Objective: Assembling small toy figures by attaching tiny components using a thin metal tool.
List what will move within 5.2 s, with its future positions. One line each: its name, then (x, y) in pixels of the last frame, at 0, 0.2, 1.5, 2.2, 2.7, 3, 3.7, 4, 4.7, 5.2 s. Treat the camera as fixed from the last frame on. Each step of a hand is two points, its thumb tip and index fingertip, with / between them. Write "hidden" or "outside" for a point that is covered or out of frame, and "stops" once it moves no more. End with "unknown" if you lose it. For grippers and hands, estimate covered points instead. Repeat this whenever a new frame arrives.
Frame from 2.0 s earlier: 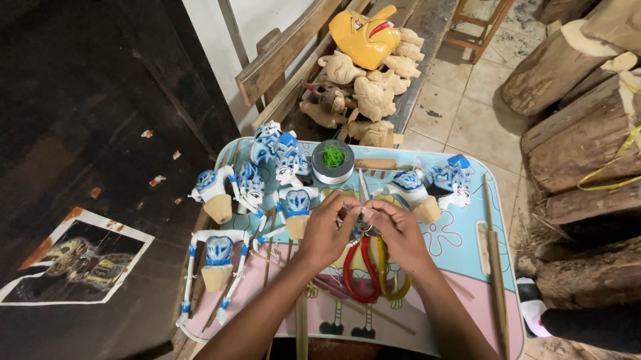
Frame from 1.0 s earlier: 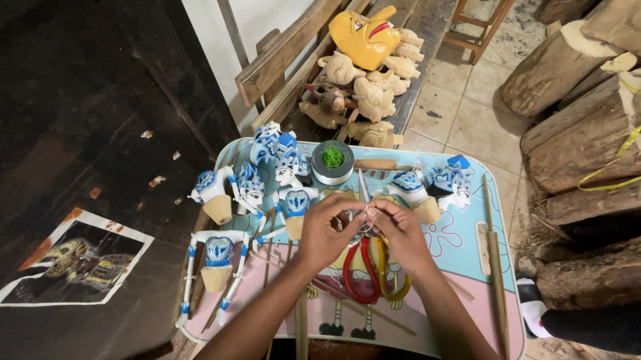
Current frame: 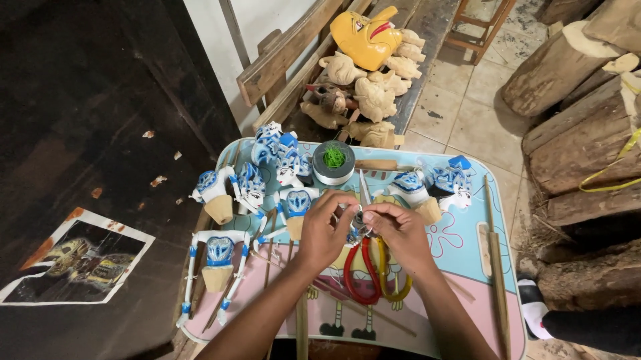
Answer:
thin rod with gold tip: hidden hidden hidden hidden hidden hidden (380, 232) (381, 236) (384, 247) (390, 246)
left hand: (353, 204)/(357, 204) (353, 204)/(356, 205) (351, 205)/(359, 194) (349, 203)/(353, 209) (349, 203)/(352, 209) (353, 205)/(355, 209) (352, 201)/(356, 206) (342, 199)/(347, 206) stops
right hand: (366, 214)/(362, 211) (369, 212)/(362, 213) (368, 209)/(363, 212) (386, 203)/(364, 213) (353, 223)/(358, 219) (352, 223)/(363, 220) (356, 220)/(360, 221) (353, 225)/(357, 227) (366, 251)/(368, 239) (363, 242)/(364, 240)

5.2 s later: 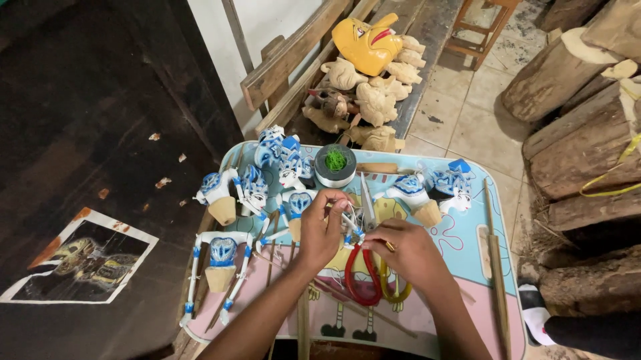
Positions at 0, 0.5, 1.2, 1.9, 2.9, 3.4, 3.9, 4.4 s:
left hand: (339, 199)/(347, 203) (336, 198)/(343, 201) (341, 199)/(347, 202) (336, 199)/(343, 202) (349, 207)/(353, 211) stops
right hand: (365, 244)/(365, 241) (373, 233)/(371, 232) (377, 224)/(369, 226) (380, 223)/(373, 227) (359, 227)/(360, 216) (366, 226)/(366, 228) (383, 223)/(378, 225) (376, 218)/(372, 216)

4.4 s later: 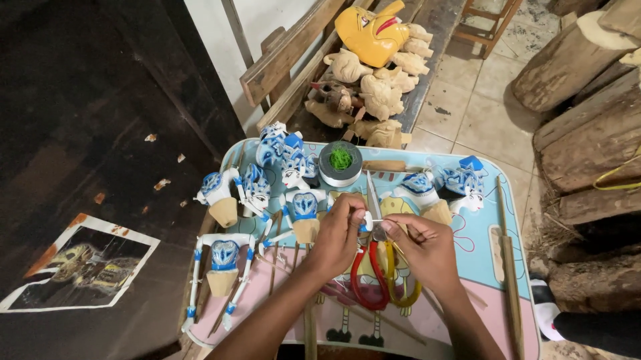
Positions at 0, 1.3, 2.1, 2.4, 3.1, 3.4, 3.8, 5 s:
small blue and white puppet arm with string: (366, 223) (349, 217) (349, 229) (351, 233) (351, 228) stops
thin rod with gold tip: (403, 256) (419, 280) stops
left hand: (358, 211)/(362, 214) (366, 212)/(370, 209) (374, 220)/(378, 214) (380, 226)/(383, 210) (371, 220)/(375, 216) (370, 217)/(373, 213) (367, 213)/(370, 211) (371, 219)/(375, 215)
right hand: (383, 221)/(379, 219) (421, 208)/(414, 207) (403, 216)/(397, 215) (388, 223)/(385, 223) (399, 219)/(394, 219) (400, 218)/(395, 218) (393, 216)/(390, 216) (387, 221)/(389, 208)

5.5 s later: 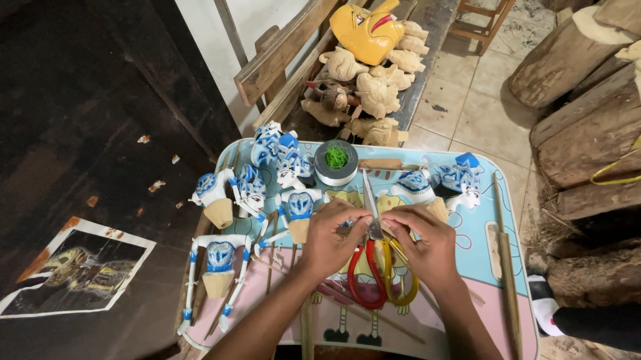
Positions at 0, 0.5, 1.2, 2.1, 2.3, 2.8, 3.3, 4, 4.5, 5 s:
thin rod with gold tip: (415, 279) (415, 279) (415, 279) (415, 279) (415, 279) (415, 280) (416, 281) (401, 229) stops
right hand: (385, 217)/(380, 214) (380, 217)/(375, 219) (379, 223)/(377, 212) (385, 217)/(381, 218) (383, 217)/(379, 219) (386, 231)/(385, 229) (394, 226)/(397, 220) (380, 220)/(377, 209) (380, 221)/(373, 219) (384, 220)/(379, 220)

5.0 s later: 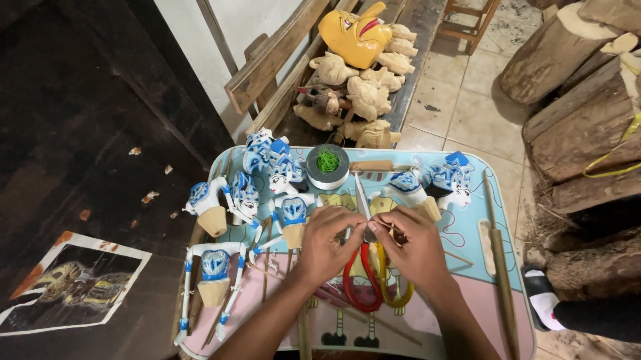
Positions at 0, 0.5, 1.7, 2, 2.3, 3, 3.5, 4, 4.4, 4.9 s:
right hand: (375, 222)/(371, 222) (371, 223)/(369, 220) (372, 223)/(371, 222) (373, 222)/(371, 221) (372, 223)/(369, 220) (380, 230)/(371, 207) (369, 233)/(362, 222) (363, 232)/(362, 216) (369, 226)/(365, 222) (373, 223)/(369, 219)

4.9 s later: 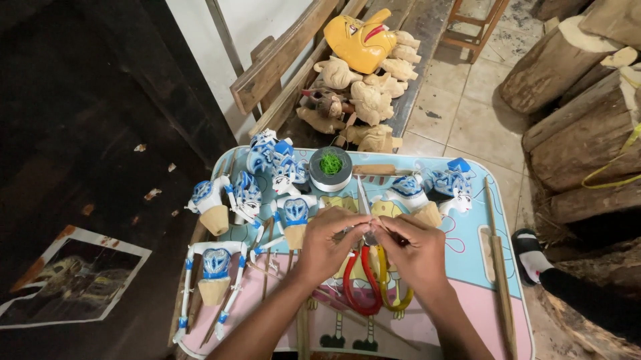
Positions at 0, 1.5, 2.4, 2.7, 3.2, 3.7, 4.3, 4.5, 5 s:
thin rod with gold tip: (399, 239) (411, 300) (411, 302) (402, 302) (399, 300) stops
right hand: (376, 226)/(372, 222) (370, 236)/(354, 218) (366, 236)/(354, 220) (367, 240)/(356, 223) stops

